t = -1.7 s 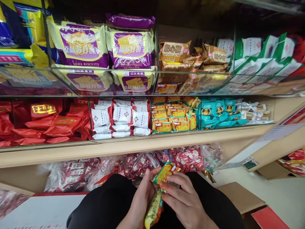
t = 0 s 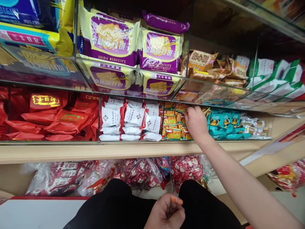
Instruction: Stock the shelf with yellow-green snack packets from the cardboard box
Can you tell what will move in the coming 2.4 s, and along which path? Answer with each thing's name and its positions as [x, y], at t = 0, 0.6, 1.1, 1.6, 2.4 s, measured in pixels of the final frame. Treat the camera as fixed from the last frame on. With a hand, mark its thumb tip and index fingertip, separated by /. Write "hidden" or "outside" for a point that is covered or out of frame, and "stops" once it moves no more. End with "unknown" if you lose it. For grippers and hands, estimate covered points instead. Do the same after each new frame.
yellow-green snack packet with red edge: [176, 223] [174, 210] [172, 201] [171, 191] [173, 192]
left hand: [190, 212]/[184, 206] [190, 214]/[186, 210] [168, 185]/[161, 172] [169, 184]/[159, 171] [164, 181]/[161, 185]
right hand: [187, 112]/[186, 111] [187, 110]/[183, 108] [183, 153]/[180, 148] [178, 197]/[170, 191] [188, 188]/[182, 198]

